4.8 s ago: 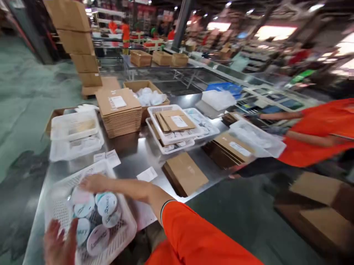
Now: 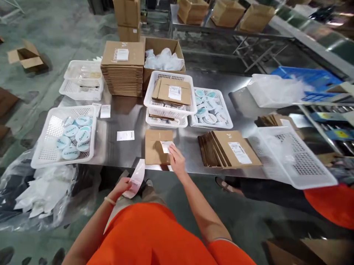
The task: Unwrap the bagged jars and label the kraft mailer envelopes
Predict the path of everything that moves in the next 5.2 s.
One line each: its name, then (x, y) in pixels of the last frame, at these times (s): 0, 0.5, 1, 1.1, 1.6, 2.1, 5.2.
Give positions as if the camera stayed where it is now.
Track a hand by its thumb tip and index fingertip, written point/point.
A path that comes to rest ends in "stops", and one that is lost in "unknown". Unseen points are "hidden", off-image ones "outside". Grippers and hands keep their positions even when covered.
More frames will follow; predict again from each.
strip of shipping labels: hidden hidden (144, 173) (144, 166) (141, 170) (109, 172) (104, 184)
flat kraft mailer 1: (159, 146) (159, 146) (159, 146) (159, 146) (146, 150) (118, 137) (51, 146)
right hand: (169, 153)/(166, 148) (160, 159)/(155, 154) (157, 157)/(156, 147) (155, 156)/(154, 145) (152, 150)/(156, 145) (130, 138)/(134, 129) (98, 149)/(102, 136)

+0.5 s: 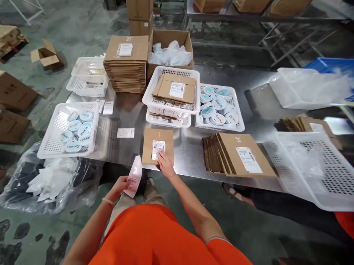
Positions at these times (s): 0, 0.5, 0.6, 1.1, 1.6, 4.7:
strip of shipping labels: hidden (138, 172) (140, 165) (138, 168) (106, 168) (100, 178)
flat kraft mailer 1: (158, 146) (158, 146) (158, 146) (143, 148) (115, 134) (53, 139)
right hand: (157, 159)/(154, 153) (155, 157)/(154, 146) (153, 155)/(153, 144) (150, 149)/(155, 144) (127, 136)/(132, 126) (95, 144)/(101, 132)

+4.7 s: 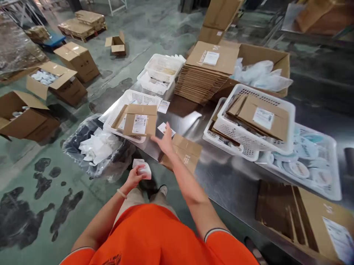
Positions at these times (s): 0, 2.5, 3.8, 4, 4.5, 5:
strip of shipping labels: (142, 169) (157, 170) (149, 174) (154, 178) (164, 178) (166, 179)
flat kraft mailer 3: (183, 155) (173, 153) (136, 121) stops
left hand: (146, 175)/(144, 169) (157, 164)/(153, 153) (152, 177)/(149, 167) (157, 179)/(155, 173) (165, 180)/(164, 172) (170, 183)/(168, 176)
right hand: (152, 138)/(159, 129) (188, 162)/(192, 160) unknown

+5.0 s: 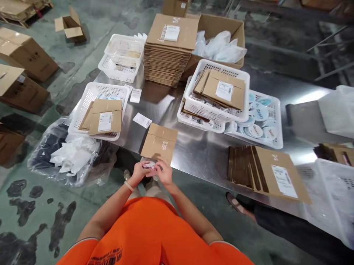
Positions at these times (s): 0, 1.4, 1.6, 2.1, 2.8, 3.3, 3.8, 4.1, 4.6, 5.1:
strip of shipping labels: (150, 168) (143, 163) (133, 167) (127, 171) (142, 172) (155, 173) (145, 165) (140, 161) (131, 165) (135, 169)
flat kraft mailer 4: (159, 144) (162, 142) (131, 120) (100, 119) (100, 119) (100, 119) (100, 119) (100, 119) hidden hidden
flat kraft mailer 5: hidden hidden (160, 144) (160, 144) (160, 144) (160, 144) (161, 143) (160, 141) (99, 118) (99, 118)
left hand: (154, 171)/(152, 165) (145, 159)/(146, 152) (133, 163)/(134, 163) (123, 159)/(120, 157) (145, 172)/(144, 168) (160, 174)/(158, 173) unknown
right hand: (156, 163)/(155, 165) (170, 148)/(175, 143) (143, 127)/(147, 118) (131, 177)/(134, 177) (145, 169)/(144, 171) (164, 138)/(164, 139) (166, 147)/(169, 140) (170, 148)/(175, 141) (129, 146)/(133, 136) (137, 167)/(140, 165)

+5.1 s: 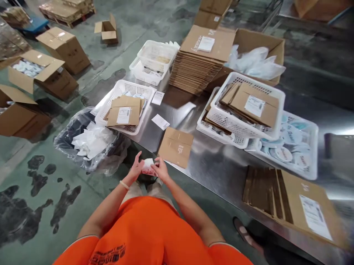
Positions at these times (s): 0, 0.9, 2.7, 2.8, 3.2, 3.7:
strip of shipping labels: (148, 166) (165, 177) (142, 162) (143, 166) (154, 175) (166, 170)
left hand: (148, 161)/(145, 155) (169, 179)/(166, 177) (143, 161)/(139, 154) (142, 155)/(138, 154) (155, 173)/(153, 167) (169, 180)/(166, 177)
right hand: (150, 164)/(153, 163) (179, 150)/(180, 151) (146, 174)/(148, 171) (146, 170)/(149, 171) (154, 169)/(155, 167) (175, 158)/(175, 161)

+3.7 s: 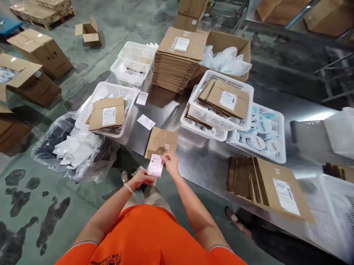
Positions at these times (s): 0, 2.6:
strip of shipping labels: (153, 169) (130, 174)
left hand: (156, 179)/(154, 177) (131, 170)/(130, 166)
right hand: (161, 157)/(162, 159) (122, 161)/(127, 163)

